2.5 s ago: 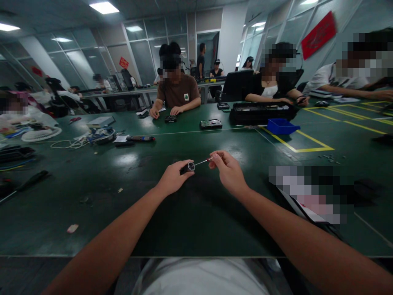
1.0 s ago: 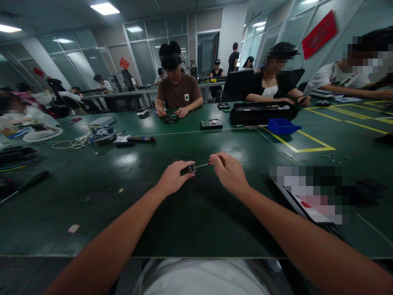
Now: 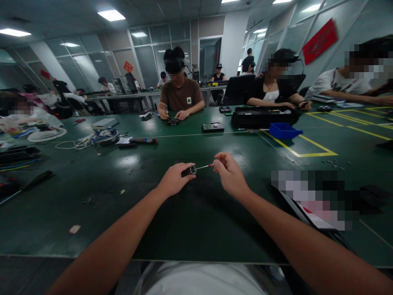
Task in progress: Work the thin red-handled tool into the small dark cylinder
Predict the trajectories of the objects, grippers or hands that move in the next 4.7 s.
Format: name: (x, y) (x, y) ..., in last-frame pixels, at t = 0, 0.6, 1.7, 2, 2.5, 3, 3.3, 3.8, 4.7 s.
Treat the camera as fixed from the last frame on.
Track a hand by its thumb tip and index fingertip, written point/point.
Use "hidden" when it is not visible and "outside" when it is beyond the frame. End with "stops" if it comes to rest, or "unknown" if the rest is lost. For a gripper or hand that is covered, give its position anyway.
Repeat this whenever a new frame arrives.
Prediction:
thin red-handled screwdriver: (209, 166) (210, 164) (208, 166) (209, 167) (209, 164) (211, 166) (215, 165) (218, 160) (220, 157)
small dark cylinder with silver rim: (190, 170) (190, 168) (189, 169) (190, 170) (190, 169) (189, 169) (192, 171) (184, 162) (206, 173)
small round dark insert: hidden hidden hidden hidden hidden hidden (198, 172) (211, 177) hidden
left hand: (194, 176)/(196, 165) (194, 174)/(196, 163) (193, 175)/(195, 164) (194, 176)/(196, 165) (193, 174)/(195, 163) (192, 175)/(194, 164) (194, 177)/(196, 167) (190, 165)/(191, 160) (210, 178)/(209, 175)
right hand: (214, 160)/(213, 159) (218, 155)/(216, 159) (213, 161)/(210, 164) (215, 160)/(211, 158) (216, 155)/(214, 160) (217, 155)/(216, 161) (222, 155)/(219, 160) (228, 151)/(225, 156) (233, 149)/(229, 153)

